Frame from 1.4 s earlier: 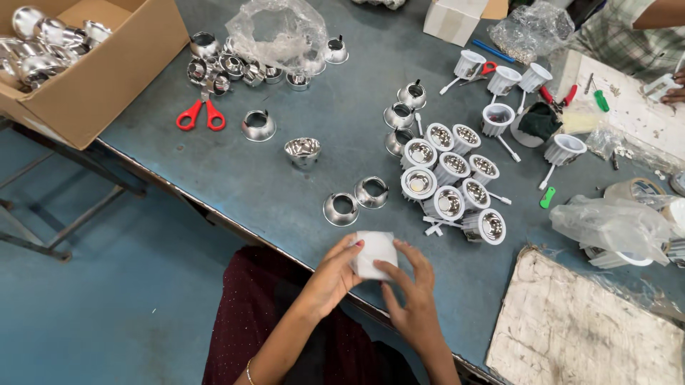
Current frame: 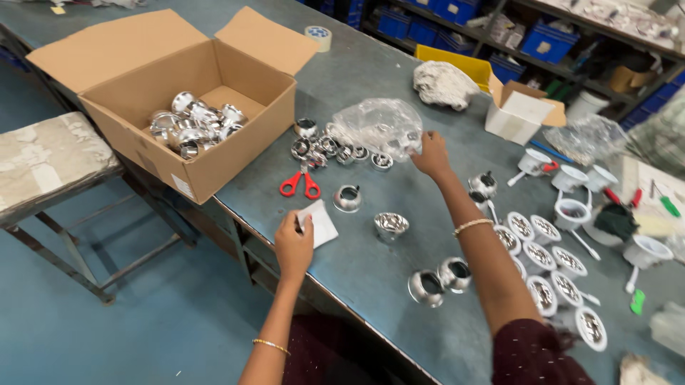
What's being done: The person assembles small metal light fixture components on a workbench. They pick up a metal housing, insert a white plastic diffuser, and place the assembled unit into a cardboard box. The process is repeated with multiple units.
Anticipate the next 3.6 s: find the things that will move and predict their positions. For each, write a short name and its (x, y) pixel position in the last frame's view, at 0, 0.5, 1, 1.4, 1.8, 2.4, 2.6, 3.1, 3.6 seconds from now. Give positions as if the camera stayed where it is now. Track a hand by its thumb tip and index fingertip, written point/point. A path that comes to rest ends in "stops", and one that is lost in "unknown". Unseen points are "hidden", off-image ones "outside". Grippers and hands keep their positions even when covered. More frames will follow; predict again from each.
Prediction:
chrome reflector cup: (391, 227) (391, 227) (391, 227) (391, 227) (372, 235) (377, 256) stops
chrome reflector cup: hidden hidden (425, 164) (437, 241) stops
chrome reflector cup: (412, 144) (409, 149) (405, 159) (415, 214) (404, 220) stops
chrome reflector cup: (477, 199) (477, 199) (477, 199) (477, 199) (477, 199) (462, 200) (448, 199) (413, 206) (413, 206)
chrome reflector cup: (475, 226) (475, 226) (475, 226) (475, 226) (475, 226) (475, 226) (466, 226) (458, 235) hidden
chrome reflector cup: (483, 185) (483, 185) (483, 185) (483, 185) (483, 185) (483, 185) (483, 185) (470, 186) (446, 199)
right hand: (402, 147)/(414, 131) (394, 155)/(397, 145) (413, 165)/(405, 157) (431, 220)/(426, 211) (377, 243)/(368, 227) (456, 196)/(462, 186) (449, 209)/(448, 200) (463, 182)/(473, 177) (336, 158)/(338, 153)

